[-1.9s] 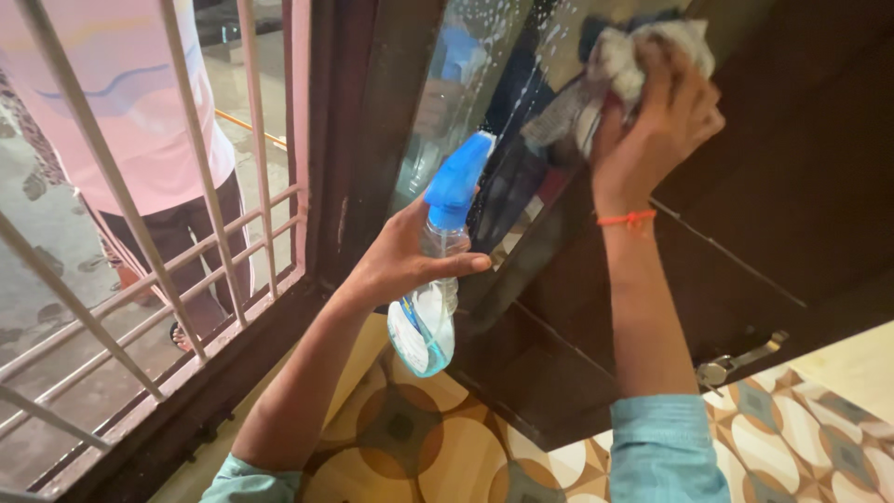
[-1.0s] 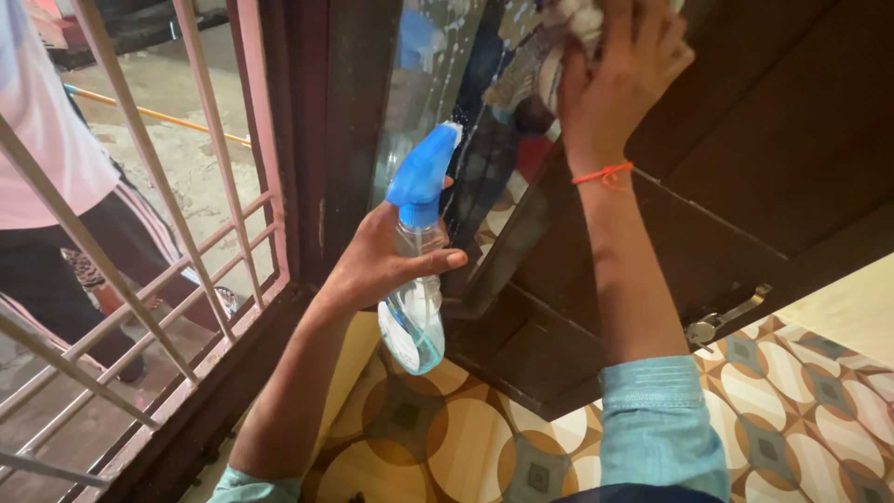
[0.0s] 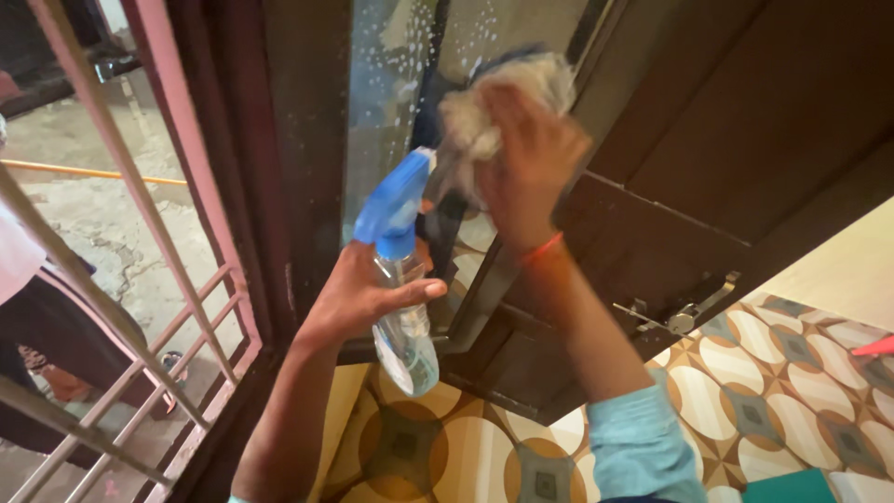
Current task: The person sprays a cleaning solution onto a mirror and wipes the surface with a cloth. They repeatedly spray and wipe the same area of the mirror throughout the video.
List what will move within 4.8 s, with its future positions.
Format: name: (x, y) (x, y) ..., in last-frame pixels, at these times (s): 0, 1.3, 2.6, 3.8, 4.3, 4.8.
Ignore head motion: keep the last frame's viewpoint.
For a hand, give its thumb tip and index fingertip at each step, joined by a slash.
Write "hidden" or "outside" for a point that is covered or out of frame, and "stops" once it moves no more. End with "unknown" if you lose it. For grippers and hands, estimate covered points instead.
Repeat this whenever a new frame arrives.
clear spray bottle with blue nozzle: (400, 277) (354, 315) (321, 336) (319, 342) (333, 337) (339, 339)
white checked cloth: (500, 105) (413, 171) (424, 98) (404, 213) (374, 85) (444, 190)
left hand: (442, 291)/(421, 210) (396, 339)/(380, 246) (365, 357)/(347, 258) (364, 358)/(348, 275) (379, 358)/(359, 257) (383, 358)/(371, 278)
right hand: (492, 153)/(492, 95) (389, 224)/(383, 193) (429, 109)/(446, 62) (368, 247)/(356, 232) (397, 121)/(372, 71) (438, 214)/(418, 189)

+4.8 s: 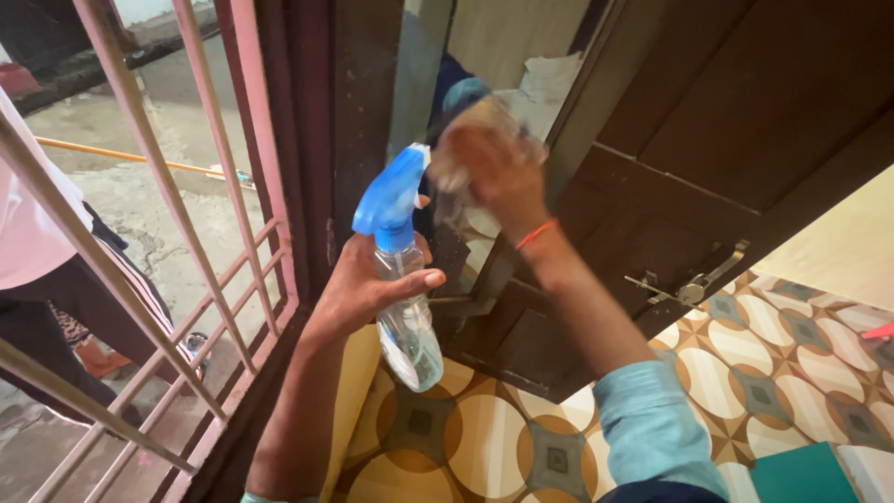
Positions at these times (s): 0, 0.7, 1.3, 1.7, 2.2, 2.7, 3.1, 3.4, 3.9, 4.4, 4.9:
clear spray bottle with blue nozzle: (400, 268) (458, 224) (487, 215) (509, 172) (506, 188) (495, 189) (490, 182) (480, 191) (474, 184) (470, 188) (467, 180)
white checked cloth: (482, 147) (571, 113) (557, 166) (619, 72) (605, 126) (552, 185) (625, 18) (535, 175) outside (528, 164) outside
left hand: (442, 280)/(424, 218) (502, 217)/(472, 150) (541, 216)/(509, 137) (561, 186)/(526, 92) (548, 193)/(523, 108) (535, 190)/(509, 110) (529, 186)/(504, 112) (522, 190)/(493, 110) (515, 185)/(484, 110) (510, 186)/(479, 109) (512, 182)/(476, 98)
right hand: (475, 171)/(459, 145) (556, 144)/(562, 98) (535, 187)/(545, 155) (588, 110)/(617, 60) (585, 154)/(605, 112) (527, 204)/(538, 171) (592, 78)/(614, 12) (525, 196)/(526, 168) (585, 52)/outside (516, 192)/(510, 157) (591, 56)/outside

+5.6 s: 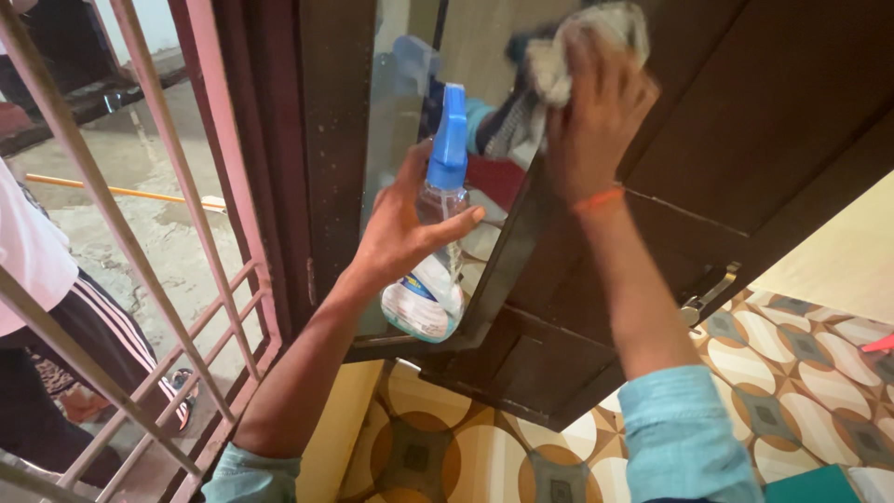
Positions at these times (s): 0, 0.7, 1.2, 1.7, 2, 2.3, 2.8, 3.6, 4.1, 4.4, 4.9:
clear spray bottle with blue nozzle: (439, 219) (431, 213) (413, 214) (412, 215) (410, 216) (400, 218) (387, 222) (364, 224) (365, 233) (354, 223) (369, 228)
white checked cloth: (580, 59) (509, 151) (474, 151) (542, 38) (494, 96) (463, 173) (521, 46) (457, 33) (419, 189) (409, 85) (412, 174)
left hand: (479, 216)/(441, 141) (471, 215)/(433, 137) (453, 209)/(419, 140) (454, 214)/(418, 144) (451, 214)/(412, 137) (441, 215)/(407, 151) (426, 216)/(388, 145) (405, 222)/(366, 157) (402, 230)/(360, 161) (394, 222)/(347, 157) (405, 227)/(363, 164)
right hand: (564, 108)/(577, 42) (496, 188)/(496, 144) (458, 190)/(454, 152) (549, 77)/(553, 18) (485, 130)/(500, 80) (446, 211)/(437, 180) (480, 94)/(516, 37) (448, 67)/(461, 1) (402, 229)/(391, 203) (415, 124)/(394, 83) (404, 216)/(396, 186)

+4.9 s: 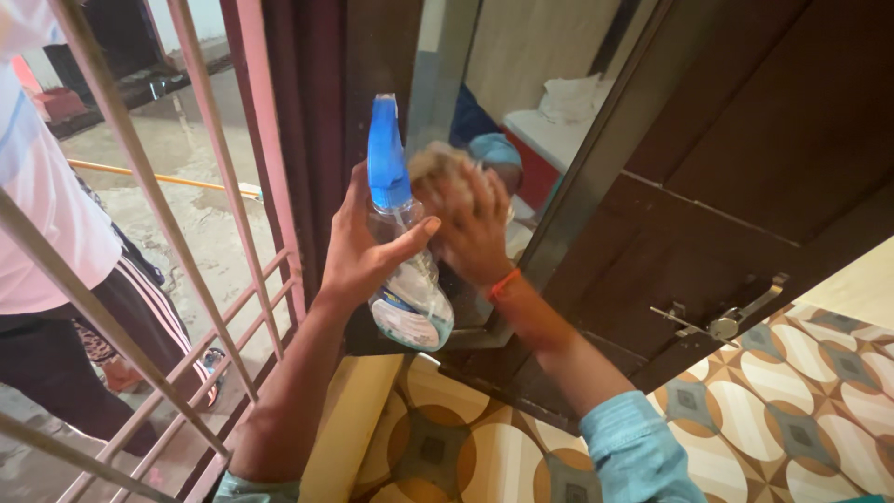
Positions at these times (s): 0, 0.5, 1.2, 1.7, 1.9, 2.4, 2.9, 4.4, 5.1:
clear spray bottle with blue nozzle: (400, 226) (419, 230) (444, 229) (448, 234) (450, 236) (453, 234) (456, 238) (446, 220) (475, 249)
white checked cloth: (444, 172) (526, 137) (514, 213) (573, 136) (530, 217) (606, 84) (515, 233) (518, 191) (595, 197)
left hand: (436, 226)/(396, 161) (454, 231)/(417, 167) (479, 232)/(448, 175) (482, 235)/(450, 176) (486, 239)/(454, 182) (491, 239)/(455, 181) (493, 240)/(459, 182) (486, 231)/(445, 154) (514, 253)/(480, 171)
right hand: (433, 214)/(427, 184) (526, 164)/(525, 133) (512, 230)/(499, 208) (562, 179)/(565, 132) (530, 228)/(526, 206) (587, 128)/(604, 72) (513, 245)/(509, 224) (522, 222)/(520, 177) (566, 206)/(610, 177)

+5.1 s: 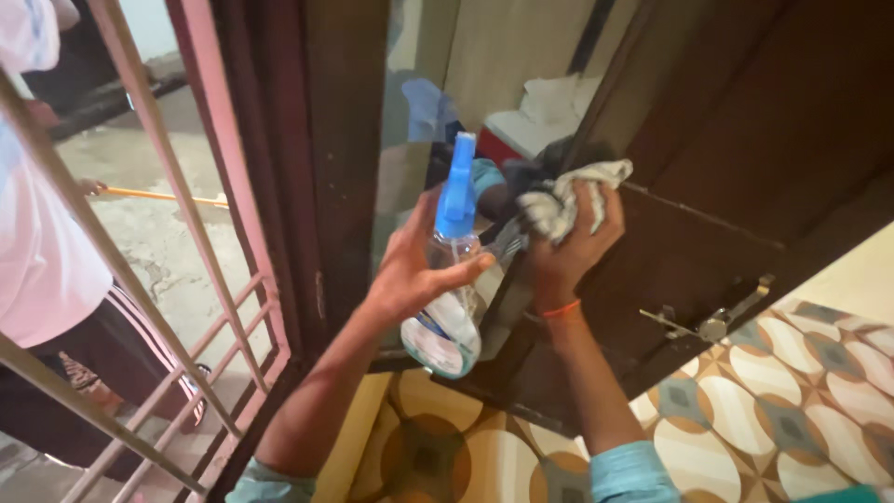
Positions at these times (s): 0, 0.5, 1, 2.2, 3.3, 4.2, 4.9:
clear spray bottle with blue nozzle: (451, 258) (463, 241) (463, 255) (480, 256) (448, 273) (467, 286) (477, 282)
white checked cloth: (570, 200) (621, 103) (550, 238) (613, 135) (547, 240) (535, 269) (591, 164)
left hand: (490, 262)/(452, 179) (505, 252)/(471, 167) (502, 265)/(471, 180) (525, 268)/(498, 178) (493, 287)/(474, 195) (506, 296)/(486, 215) (518, 297)/(497, 210)
right hand: (543, 210)/(584, 180) (587, 113)/(666, 70) (522, 231)/(581, 199) (576, 132)/(640, 104) (520, 241)/(579, 217) (517, 255)/(568, 236) (568, 160)/(628, 129)

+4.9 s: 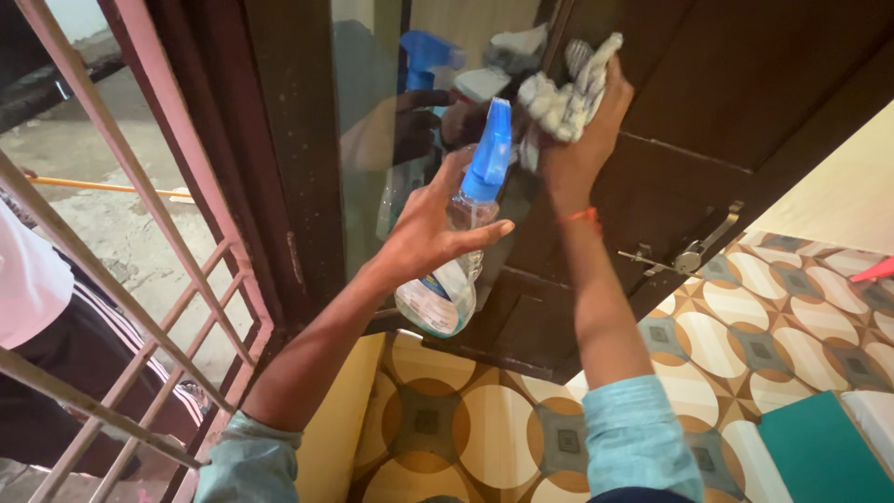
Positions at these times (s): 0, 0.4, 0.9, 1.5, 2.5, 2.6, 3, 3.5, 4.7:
white checked cloth: (570, 98) (507, 246) (588, 67) (534, 195) (521, 225) (520, 224) (582, 88) (538, 187) (541, 204)
right hand: (547, 96)/(605, 57) (508, 233)/(524, 212) (558, 72)/(578, 52) (526, 188)/(548, 155) (507, 219)/(522, 197) (506, 218)/(521, 194) (572, 86)/(597, 56) (528, 185)/(547, 163) (526, 210)/(541, 191)

